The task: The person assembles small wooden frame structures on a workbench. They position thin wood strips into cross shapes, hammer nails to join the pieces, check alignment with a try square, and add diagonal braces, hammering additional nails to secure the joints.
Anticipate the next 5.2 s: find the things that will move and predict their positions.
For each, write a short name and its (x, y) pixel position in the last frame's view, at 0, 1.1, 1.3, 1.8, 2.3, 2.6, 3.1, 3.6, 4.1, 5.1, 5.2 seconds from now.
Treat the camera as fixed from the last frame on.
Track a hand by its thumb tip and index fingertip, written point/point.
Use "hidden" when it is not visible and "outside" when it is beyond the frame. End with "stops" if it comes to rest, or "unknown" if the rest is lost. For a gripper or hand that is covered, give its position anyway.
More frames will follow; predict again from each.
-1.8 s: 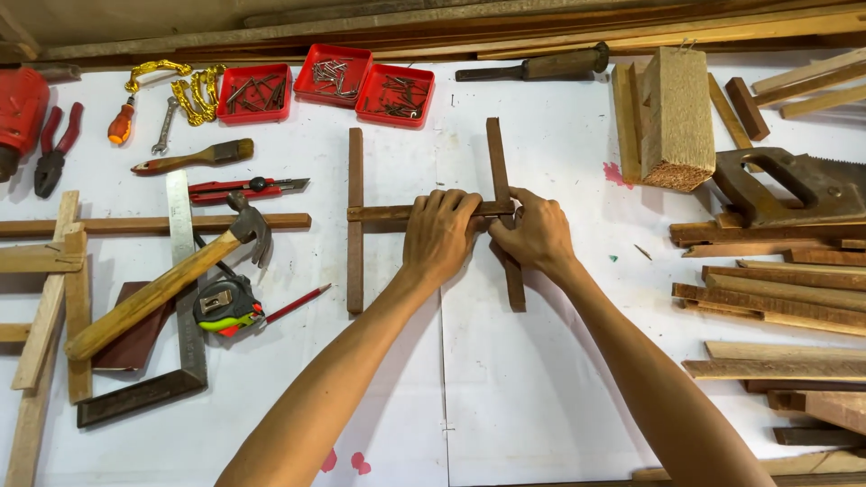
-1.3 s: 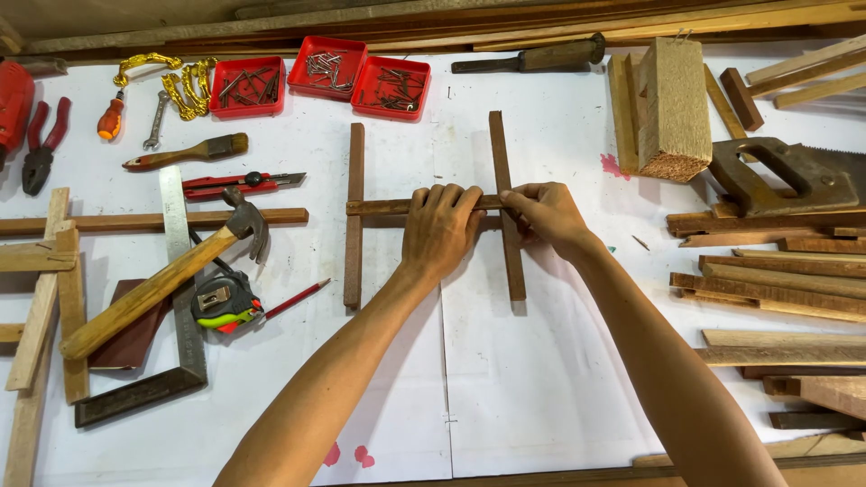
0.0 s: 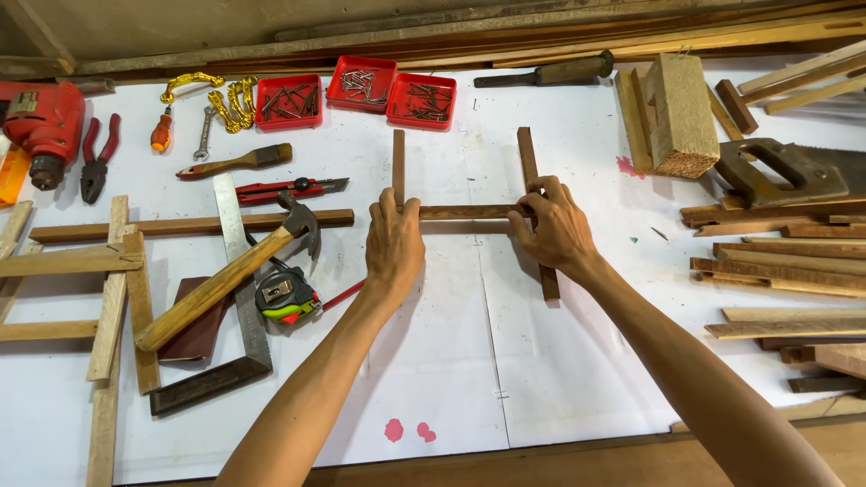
dark wooden H-shaped frame: (467, 212) (466, 232) (458, 222) stops
light wooden three-strip frame: (54, 260) (54, 260) (54, 260) (54, 260) (54, 260) (54, 260) (45, 244) outside (138, 208) (447, 161) (449, 154)
left hand: (405, 226)/(410, 209) (432, 257)/(405, 224) (376, 258)/(355, 224) (102, 387)/(81, 375) outside outside outside outside (30, 292)/outside (384, 206)/(355, 150) (388, 194)/(367, 144)
right hand: (511, 218)/(523, 211) (507, 245)/(505, 216) (456, 244)/(444, 209) (155, 349)/(107, 319) (19, 375)/outside (3, 348)/outside (40, 248)/(22, 254) outside (116, 231)/(60, 212) (429, 174)/(408, 160) (431, 166)/(412, 151)

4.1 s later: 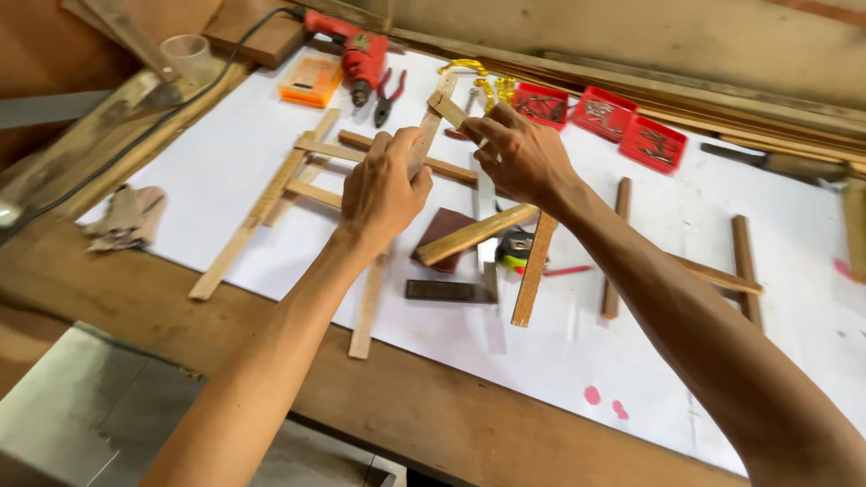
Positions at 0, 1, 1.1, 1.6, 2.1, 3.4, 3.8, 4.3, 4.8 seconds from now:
light wooden three-strip frame: (494, 142) (696, 199) (691, 195) (720, 214) (746, 241) (785, 283) (821, 289) (848, 297) (818, 315)
left hand: (427, 171)/(417, 131) (646, 213)/(631, 161) (645, 205)/(632, 161) (657, 188)/(660, 174) (679, 207)/(688, 195) (760, 282)/(741, 275) (771, 348)/(758, 336) (795, 354)/(788, 343) (784, 278)/(772, 270)
right hand: (481, 152)/(464, 125) (689, 202)/(677, 184) (682, 197)/(671, 180) (718, 198)/(712, 183) (746, 226)/(751, 204) (787, 281)/(814, 261) (817, 310)/(838, 281) (850, 318)/outside (825, 277)/(845, 262)

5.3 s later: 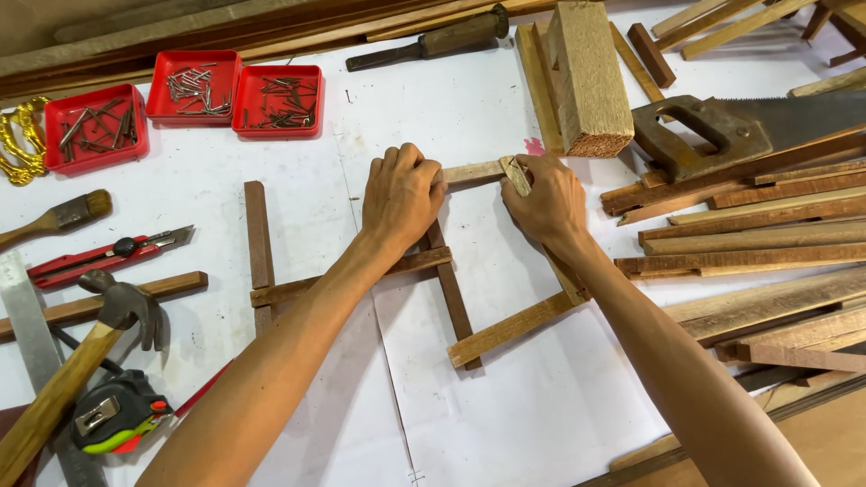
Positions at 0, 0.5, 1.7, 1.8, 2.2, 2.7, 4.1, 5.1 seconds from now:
light wooden three-strip frame: (544, 227) (545, 230) (404, 202) (352, 218) (191, 280) outside outside outside
left hand: (442, 186)/(433, 182) (445, 189)/(438, 182) (279, 243)/(269, 220) (194, 255)/(218, 244) outside outside outside (115, 375)/(100, 374)
right hand: (507, 182)/(519, 161) (507, 184)/(522, 162) (426, 286)/(436, 277) (374, 306)/(384, 296) (183, 363)/(222, 354) outside outside (248, 372)/(250, 344)

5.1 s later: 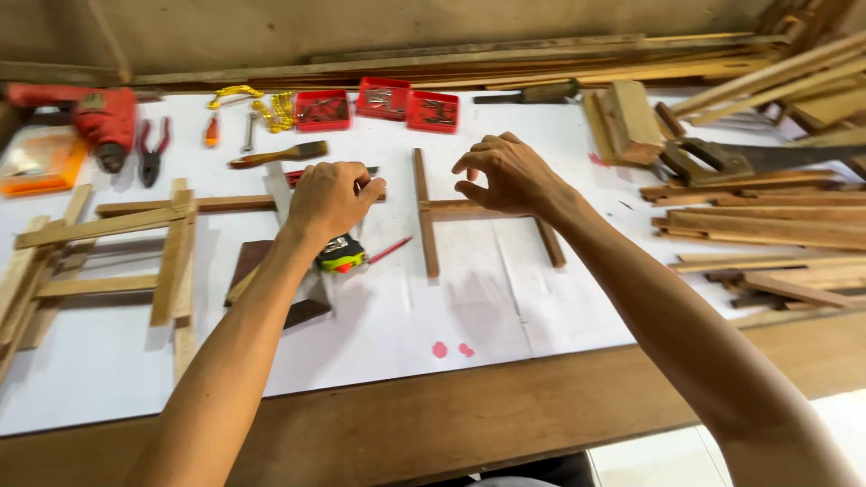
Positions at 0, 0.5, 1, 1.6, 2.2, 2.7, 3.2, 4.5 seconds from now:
long light wood strip: (771, 265) (771, 265) (771, 265) (771, 256) (821, 216) (770, 187) (581, 136) (462, 217)
left hand: (386, 181)/(365, 188) (608, 199)/(587, 199) (710, 248)/(698, 234) (752, 258)/(742, 234) (764, 229)/(762, 224) (708, 211)/(696, 198) (534, 161)/(522, 173) (451, 228)/(446, 222)
right hand: (459, 186)/(458, 176) (702, 220)/(702, 201) (825, 260)/(824, 247) (788, 250)/(782, 238) (830, 220)/(834, 196) (762, 198)/(771, 172) (574, 147)/(569, 129) (480, 208)/(465, 193)

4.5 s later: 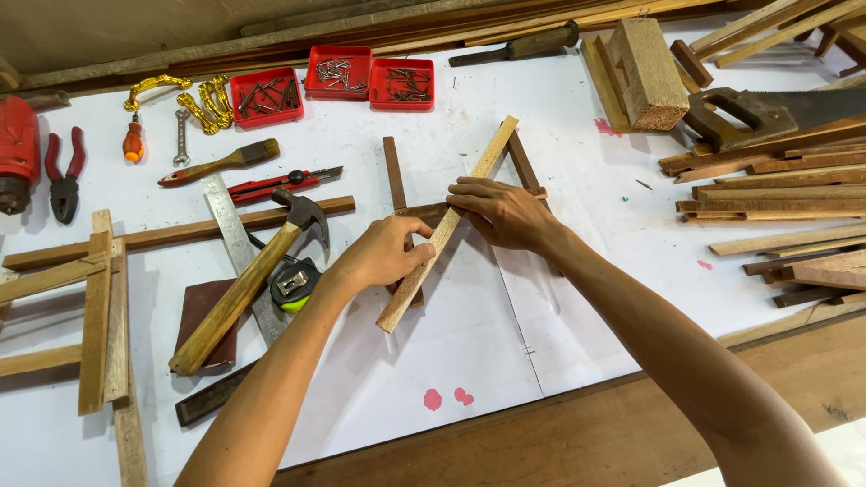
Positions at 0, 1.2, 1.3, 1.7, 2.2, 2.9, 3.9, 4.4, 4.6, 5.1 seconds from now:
dark wooden H-shaped frame: (470, 206) (470, 206) (470, 206) (470, 206) (470, 206) (470, 206) (470, 206) (476, 200) (477, 188) (478, 182)
long light wood strip: (449, 223) (457, 221) (457, 222) (455, 216) (478, 231) (568, 210) (608, 205) stops
left hand: (434, 250)/(429, 239) (416, 259)/(393, 245) (427, 262)/(402, 253) (428, 287)/(418, 268) (453, 300)/(440, 276) (563, 283)/(539, 258) (562, 228)/(541, 222) (417, 215)/(413, 209) (417, 208)/(416, 206) (422, 193)/(417, 181)
right hand: (469, 214)/(449, 198) (471, 221)/(453, 204) (472, 222)/(454, 204) (487, 217)/(471, 190) (525, 222)/(519, 202) (581, 197)/(586, 166) (579, 184)/(582, 168) (539, 196)/(545, 172) (539, 185)/(543, 167) (540, 177)/(549, 157)

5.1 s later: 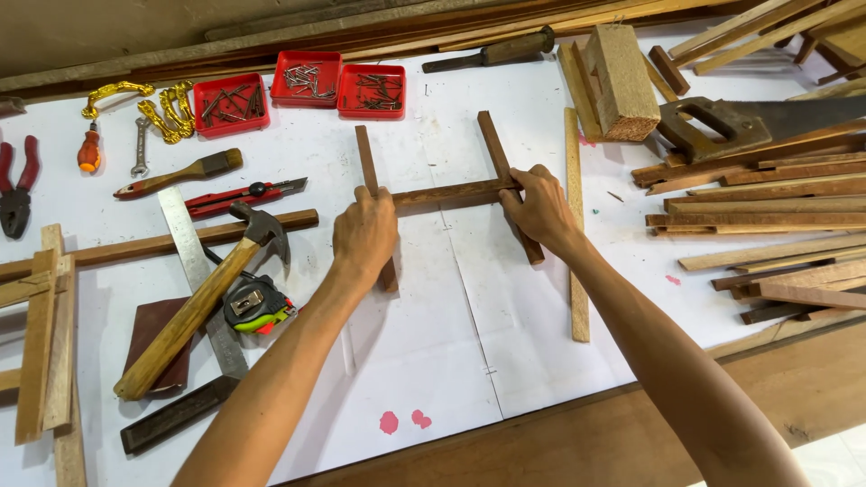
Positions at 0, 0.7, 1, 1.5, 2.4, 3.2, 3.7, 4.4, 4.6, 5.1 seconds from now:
long light wood strip: (575, 223) (575, 223) (582, 219) (571, 201) (421, 205) (408, 209) (411, 201) (424, 206) stops
left hand: (382, 209)/(377, 197) (579, 229)/(566, 216) (603, 218)/(584, 217) (591, 187)/(574, 186) (429, 194)/(445, 193) (432, 189)/(425, 177) (419, 197)/(421, 182) (428, 219)/(418, 213) (430, 218)/(416, 215) (425, 218)/(412, 217)
right hand: (503, 193)/(514, 172) (608, 217)/(612, 192) (626, 207)/(630, 182) (607, 197)/(606, 156) (479, 211)/(462, 163) (445, 219)/(439, 165) (449, 230)/(450, 166) (447, 226)/(447, 161) (445, 229)/(445, 164) (453, 225)/(458, 174)

